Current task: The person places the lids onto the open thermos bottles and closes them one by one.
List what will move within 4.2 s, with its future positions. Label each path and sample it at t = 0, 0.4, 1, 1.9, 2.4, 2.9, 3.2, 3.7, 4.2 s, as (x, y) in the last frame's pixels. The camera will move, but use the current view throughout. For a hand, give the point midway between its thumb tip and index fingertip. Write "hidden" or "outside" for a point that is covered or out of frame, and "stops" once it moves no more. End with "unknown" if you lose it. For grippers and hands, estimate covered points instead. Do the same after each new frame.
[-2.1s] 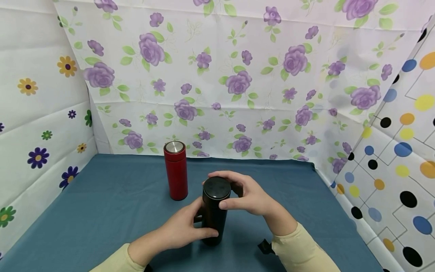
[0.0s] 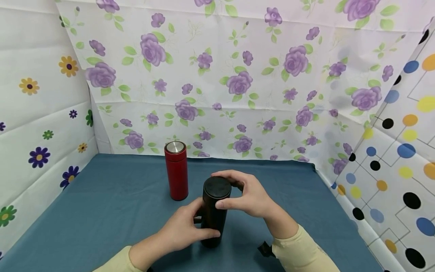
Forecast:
black thermos lid: (217, 192) (217, 192) (218, 186) (219, 166) (221, 159) (221, 155) stops
black thermos bottle: (214, 221) (213, 220) (216, 213) (218, 192) (218, 185) (218, 180) stops
left hand: (215, 213) (215, 213) (217, 207) (219, 187) (220, 179) (220, 175) stops
right hand: (212, 186) (212, 187) (214, 181) (215, 162) (216, 154) (216, 151) stops

